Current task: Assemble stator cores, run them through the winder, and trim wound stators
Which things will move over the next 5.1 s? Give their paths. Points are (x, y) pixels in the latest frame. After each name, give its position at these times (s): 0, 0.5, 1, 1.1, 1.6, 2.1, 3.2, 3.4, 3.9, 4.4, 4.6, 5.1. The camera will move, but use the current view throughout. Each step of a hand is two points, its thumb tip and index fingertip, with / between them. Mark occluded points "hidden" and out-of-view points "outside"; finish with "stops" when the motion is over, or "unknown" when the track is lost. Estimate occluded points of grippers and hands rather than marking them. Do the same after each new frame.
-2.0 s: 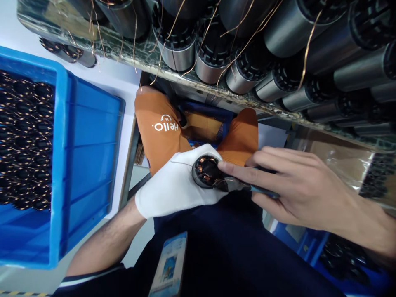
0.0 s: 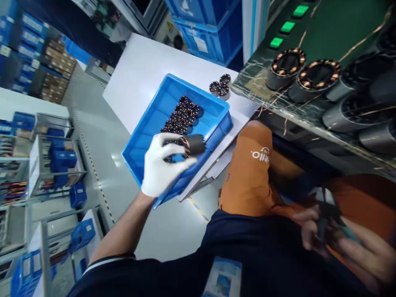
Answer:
blue-handled wire cutters: (344, 226) (303, 215) (295, 223) (299, 235) (350, 254) (368, 248) outside outside outside outside outside outside
copper-wound stator: (192, 145) (172, 156) hidden hidden hidden hidden hidden hidden hidden hidden hidden hidden
copper-wound stator: (285, 68) (285, 68) (285, 68) (286, 71) (297, 165) (297, 214) (346, 225) (329, 235) (328, 235) (342, 242) (346, 247) (346, 255)
left hand: (195, 157)/(189, 154) (181, 160)/(173, 160) (269, 115)/(265, 76) (302, 79)/(291, 66) (367, 210)/(312, 157) (320, 238)/(336, 201) (276, 186)/(274, 150) (340, 290)/(358, 256) (363, 280)/(361, 257) (343, 250)/(343, 237) (344, 255)/(339, 242) (348, 267)/(341, 252)

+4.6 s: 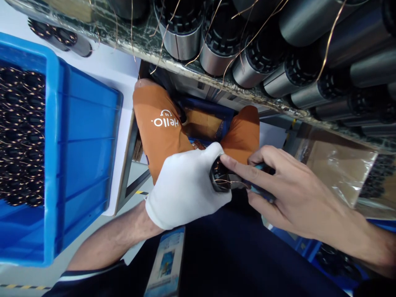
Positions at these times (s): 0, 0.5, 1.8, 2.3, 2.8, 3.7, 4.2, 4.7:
blue-handled wire cutters: (251, 184) (244, 182) hidden (211, 160) (218, 170) (221, 168) (208, 137) (260, 165)
copper-wound stator: (222, 174) (223, 179) (36, 162) hidden hidden hidden hidden hidden
copper-wound stator: (130, 8) (130, 8) (130, 8) (130, 8) (144, 66) (169, 167) (201, 166) (212, 174)
left hand: (223, 180)/(215, 174) (226, 187)/(219, 180) (58, 160)/(44, 162) (24, 120)/outside unknown

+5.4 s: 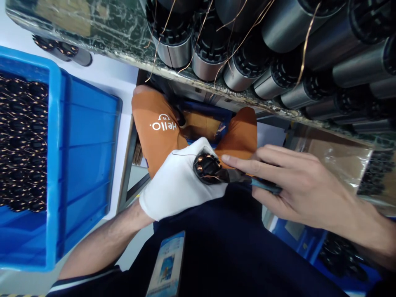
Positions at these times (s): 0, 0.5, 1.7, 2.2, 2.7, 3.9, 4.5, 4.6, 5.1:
blue-handled wire cutters: (247, 179) (244, 177) (222, 157) (219, 159) (217, 161) (218, 168) (216, 172) (215, 171) (208, 147)
copper-wound stator: (208, 167) (221, 168) (216, 183) outside (47, 150) hidden hidden hidden hidden
copper-wound stator: outside outside outside outside outside (162, 164) (167, 173) (167, 173) (186, 141)
left hand: (224, 180)/(214, 167) (229, 176)/(217, 168) (207, 198)/(215, 188) outside (56, 149)/(42, 152) (203, 166)/(169, 139) (197, 175)/(179, 155) (197, 173)/(179, 154) (194, 143)/(186, 127)
right hand: (253, 178)/(227, 160) (253, 176)/(224, 158) (218, 192)/(211, 179) unknown

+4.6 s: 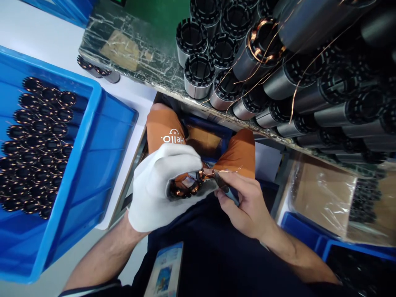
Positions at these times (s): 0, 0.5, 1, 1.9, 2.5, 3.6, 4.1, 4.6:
blue-handled wire cutters: (223, 184) (213, 162) (230, 151) (244, 207) (243, 203) (225, 181) hidden hidden
copper-wound stator: (186, 181) (194, 155) (212, 167) (212, 191) (219, 191) (224, 213) (46, 127) hidden
left hand: (207, 184)/(200, 167) (201, 157)/(195, 143) (198, 187)/(197, 159) (225, 209)/(228, 194) (226, 204)/(222, 192) (217, 216)/(219, 211) (61, 130)/(49, 136) (55, 111)/(19, 89)
right hand: (219, 193)/(202, 176) (210, 171)/(208, 171) (213, 186)/(215, 160) (251, 209)/(229, 187) (248, 203)/(227, 182) (233, 218)/(221, 201) unknown

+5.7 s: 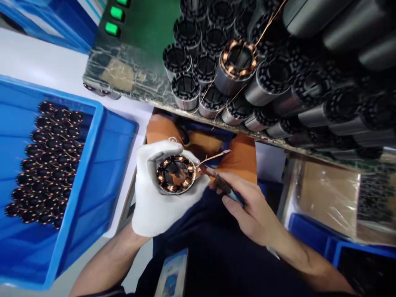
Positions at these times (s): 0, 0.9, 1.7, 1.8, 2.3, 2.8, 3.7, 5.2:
blue-handled wire cutters: (222, 183) (209, 162) (234, 170) (232, 177) (234, 199) (235, 191) (242, 176) hidden
copper-wound stator: (176, 174) (189, 158) (210, 189) (207, 191) (210, 189) (217, 184) (223, 186) (85, 141)
left hand: (206, 177)/(182, 155) (197, 161)/(188, 147) (204, 213)/(208, 188) (217, 226)/(221, 194) (226, 207)/(222, 189) (224, 193)/(215, 184) (237, 191)/(232, 192) (91, 136)/(84, 143)
right hand: (222, 196)/(209, 173) (203, 171)/(201, 169) (209, 202)/(211, 174) (208, 208)/(208, 181) (249, 196)/(220, 180) (243, 192)/(217, 173) (235, 191)/(219, 166) unknown

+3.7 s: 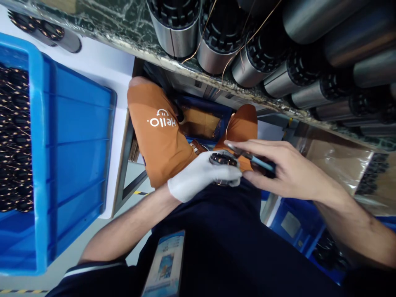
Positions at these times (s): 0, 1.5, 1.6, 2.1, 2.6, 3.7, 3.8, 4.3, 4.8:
blue-handled wire cutters: (251, 158) hidden (216, 156) (204, 166) (244, 161) (224, 135) (217, 141) (265, 161) (255, 197)
copper-wound stator: (224, 167) (22, 113) (11, 108) hidden hidden hidden hidden hidden hidden
copper-wound stator: outside outside outside outside (183, 120) (187, 150) (200, 164) (214, 175) (214, 175)
left hand: (246, 176)/(237, 176) (41, 107)/(35, 116) (17, 96)/(3, 102) unknown

